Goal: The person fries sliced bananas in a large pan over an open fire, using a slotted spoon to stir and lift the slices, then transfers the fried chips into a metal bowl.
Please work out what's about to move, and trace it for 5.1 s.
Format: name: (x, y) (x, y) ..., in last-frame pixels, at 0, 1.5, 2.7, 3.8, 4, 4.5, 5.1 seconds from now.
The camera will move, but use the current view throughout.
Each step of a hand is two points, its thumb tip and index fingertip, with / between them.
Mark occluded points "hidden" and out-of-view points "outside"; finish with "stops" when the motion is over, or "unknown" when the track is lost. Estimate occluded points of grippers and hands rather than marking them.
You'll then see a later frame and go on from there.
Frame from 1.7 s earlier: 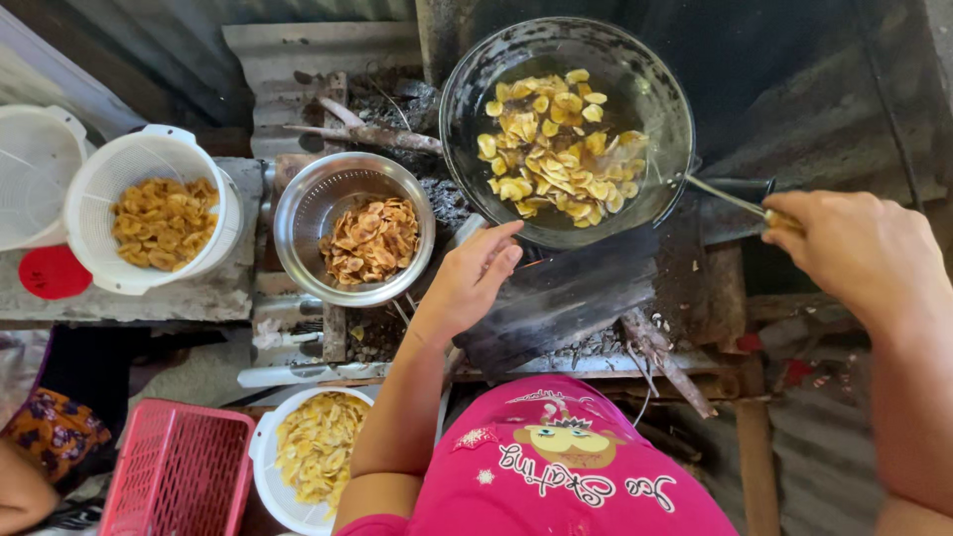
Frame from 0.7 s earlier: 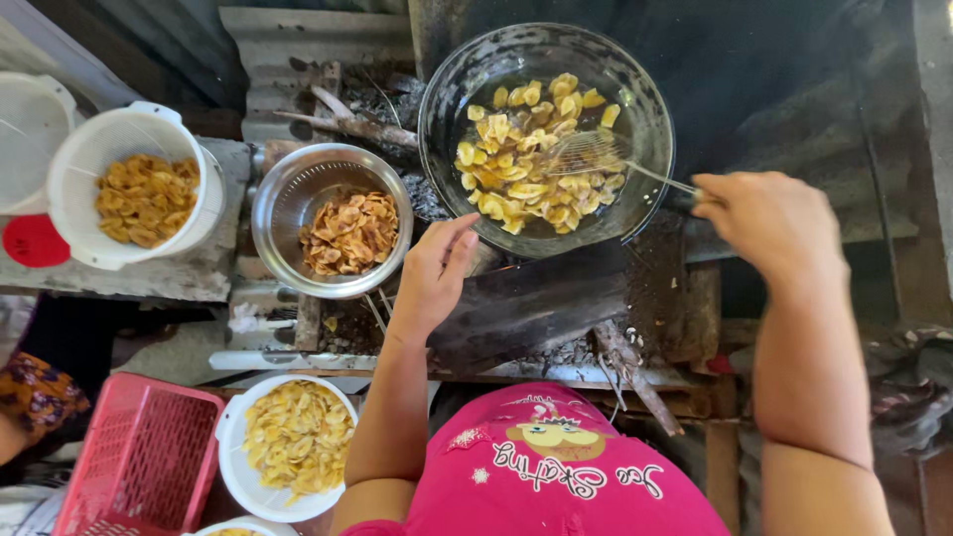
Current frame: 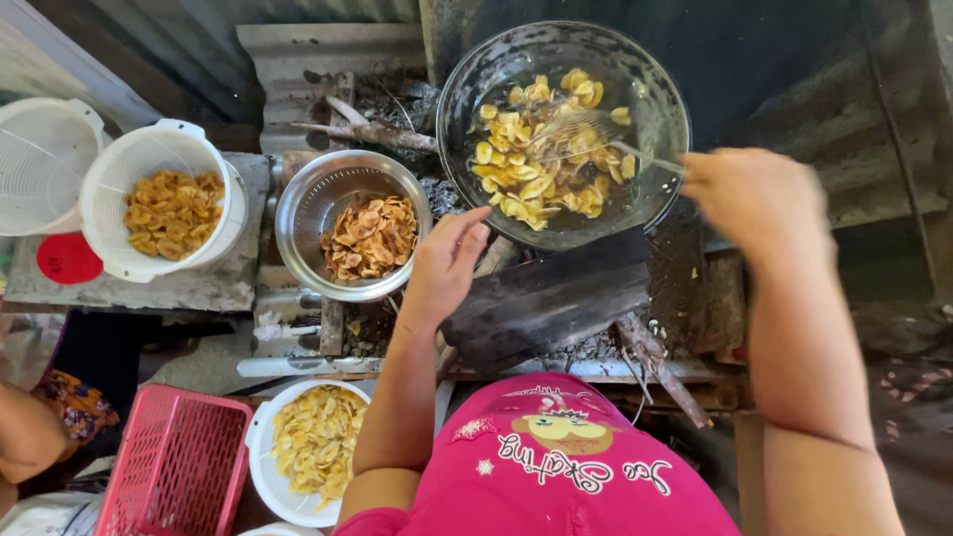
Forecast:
wire skimmer with yellow handle: (628, 150) (590, 125) (635, 154) (485, 140) (508, 150) (505, 153) (507, 172)
left hand: (481, 231)/(486, 213) (511, 205)/(510, 193) (629, 259)/(625, 248) (468, 201)/(458, 186) (482, 206)/(474, 181) (474, 203)/(464, 167) (444, 243)/(440, 229)
right hand: (684, 185)/(688, 165) (638, 155)/(638, 142) (650, 239)/(634, 223) (691, 225)/(696, 193) (685, 225)/(690, 192) (677, 237)/(694, 198) (587, 295)/(579, 273)

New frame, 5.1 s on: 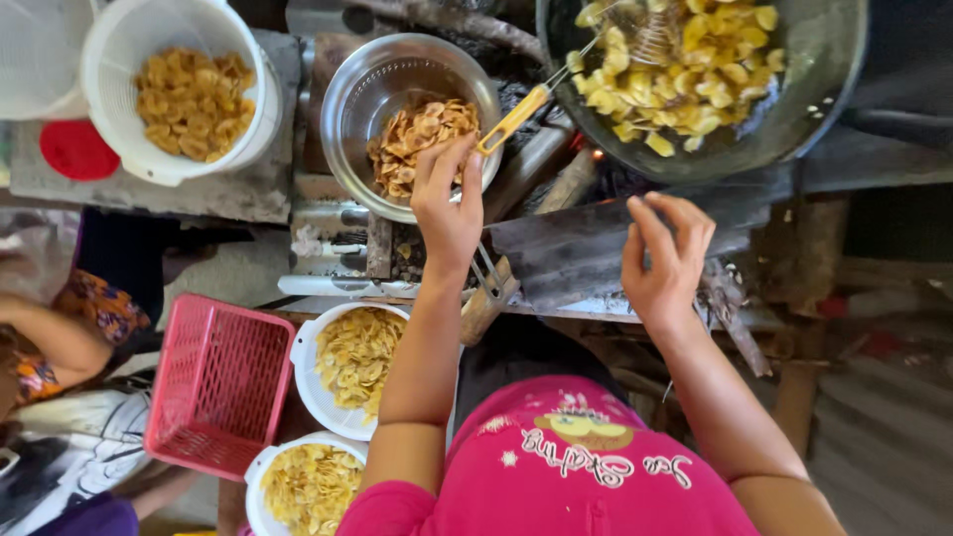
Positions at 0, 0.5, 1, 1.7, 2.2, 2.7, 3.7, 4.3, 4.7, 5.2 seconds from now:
wire skimmer with yellow handle: (566, 71) (521, 71) (521, 71) (521, 71) (521, 71) (521, 71) (521, 71) (521, 71) (521, 71) (546, 41)
short gray firewood piece: (529, 167) (529, 167) (529, 167) (529, 167) (529, 167) (525, 154) (528, 150) (526, 142) (507, 163) (507, 163)
left hand: (475, 161)/(471, 144) (469, 247)/(469, 238) (468, 237)/(472, 229) (461, 229)/(477, 222) (481, 187)/(491, 176) (513, 174)/(508, 180) (506, 202)/(503, 185) (512, 174)/(511, 174) (443, 194)/(444, 183) (502, 108)/(514, 71)
right hand: (638, 227)/(635, 202) (540, 298)/(522, 277) (510, 352)/(485, 329) (514, 305)/(491, 290) (502, 323)/(481, 304) (567, 235)/(557, 215) (587, 234)/(573, 212) (614, 246)/(594, 221) (621, 237)/(616, 214) (661, 205)/(663, 176)

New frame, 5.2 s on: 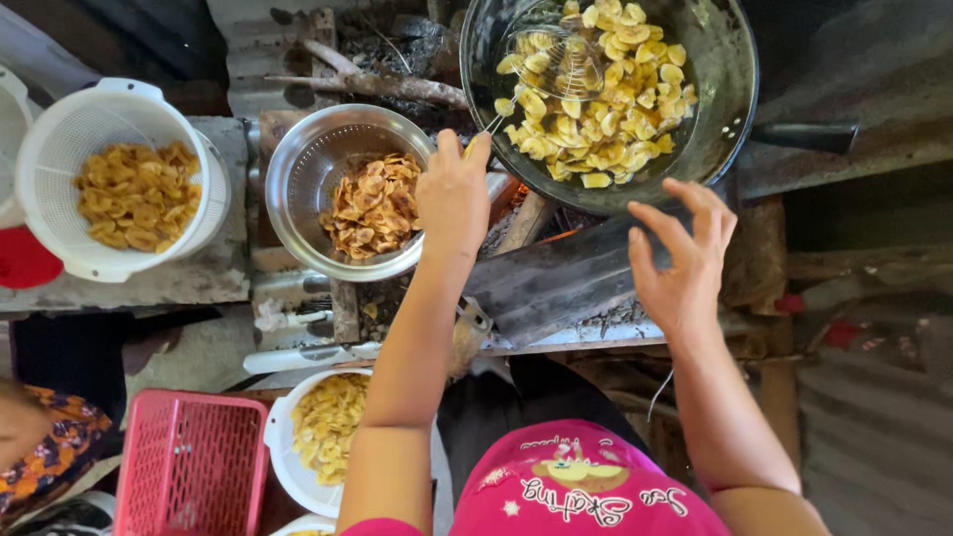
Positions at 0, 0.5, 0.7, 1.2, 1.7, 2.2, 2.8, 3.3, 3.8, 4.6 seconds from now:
wire skimmer with yellow handle: (511, 107) (493, 87) (511, 81) (628, 118) (591, 97) (572, 86) (568, 92) (530, 105) (513, 29) (532, 112)
forked firewood branch: (384, 86) (384, 86) (384, 86) (421, 99) (420, 121) (388, 127) stops
left hand: (478, 167)/(484, 134) (468, 126)/(466, 114) (483, 118)/(484, 118) (479, 99)/(479, 98) (451, 126)/(456, 132) (444, 98)/(445, 91) (537, 153)/(534, 136) (481, 126)/(492, 119) (476, 60)/(492, 44) (478, 161)/(497, 141)
right hand: (637, 235)/(635, 209) (649, 195)/(647, 166) (639, 190)/(640, 158) (607, 153)/(581, 109) (568, 120)/(566, 95) (558, 124)/(564, 95) (661, 149)/(663, 126) (702, 186)/(706, 154) (718, 188)/(712, 160) (687, 166)/(679, 149)

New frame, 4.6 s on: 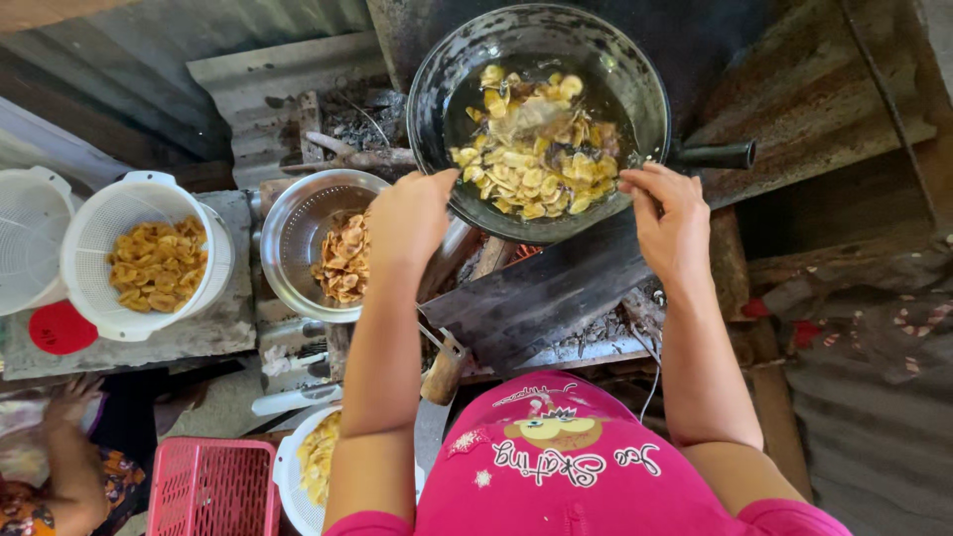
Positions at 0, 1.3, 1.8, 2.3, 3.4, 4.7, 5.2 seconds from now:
wire skimmer with yellow handle: (488, 146) (430, 98) (498, 128) (458, 112) (490, 108) (486, 170) (479, 149)
left hand: (440, 192)/(458, 173) (403, 137)/(409, 115) (457, 167)/(459, 152) (413, 174)/(423, 164) (447, 174)/(461, 145) (451, 215)/(458, 196) (440, 168)/(441, 161)
right hand: (637, 188)/(628, 173) (651, 186)/(652, 158) (655, 187)/(651, 165) (644, 185)/(633, 166) (673, 196)/(665, 177) (666, 186)/(648, 166) (674, 190)/(656, 170)

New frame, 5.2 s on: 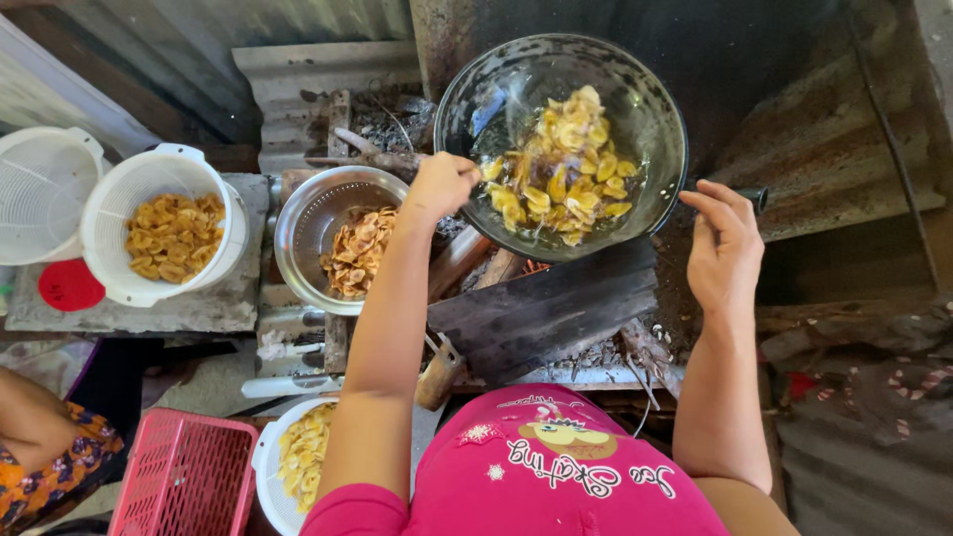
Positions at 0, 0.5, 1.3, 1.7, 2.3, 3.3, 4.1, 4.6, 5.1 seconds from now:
wire skimmer with yellow handle: (514, 158) (497, 83) (505, 168) (502, 170) (506, 167) (503, 200) (466, 145) (517, 166) (475, 199)
left hand: (474, 170)/(475, 165) (457, 113)/(459, 107) (455, 211)/(465, 190) (471, 211)/(475, 190) (465, 193)/(469, 180) (463, 228)/(474, 229) (432, 186)/(439, 173) (476, 212)/(480, 204) (433, 249)/(443, 230)
right hand: (705, 215)/(689, 194) (706, 218)/(692, 197) (690, 215)/(686, 202) (688, 203)/(701, 179) (699, 213)/(696, 190) (703, 226)/(705, 206) (686, 227)/(703, 193) (676, 223)/(680, 193) (673, 223)/(670, 197)

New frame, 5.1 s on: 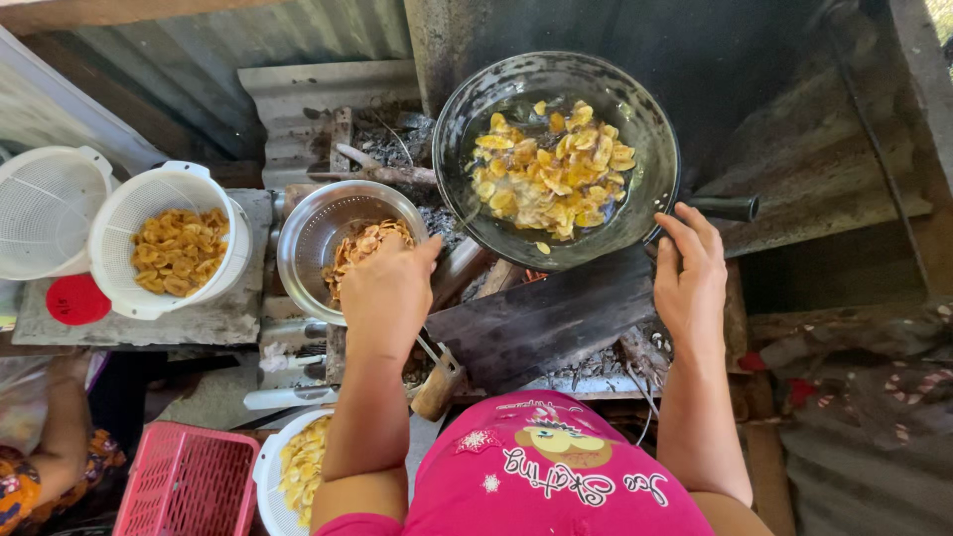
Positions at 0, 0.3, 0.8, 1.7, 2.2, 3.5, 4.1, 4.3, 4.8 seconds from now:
wire skimmer with yellow handle: (469, 217) (485, 205) (510, 209) (523, 124) (500, 189) (453, 173) (528, 214) (473, 154) (535, 179)
left hand: (427, 267)/(437, 249) (451, 236)/(458, 232) (483, 218)/(483, 224) (499, 155)/(504, 133) (442, 217)/(461, 209) (437, 219)/(434, 202) (491, 252)/(495, 231) (456, 200)/(456, 192) (503, 203)/(504, 192)
right hand: (665, 242)/(662, 217) (666, 229)/(663, 217) (665, 223)/(656, 202) (686, 239)/(678, 215) (689, 238)/(676, 214) (673, 246)/(660, 220) (673, 242)/(659, 218) (675, 242)/(661, 218) (684, 234)/(671, 209)

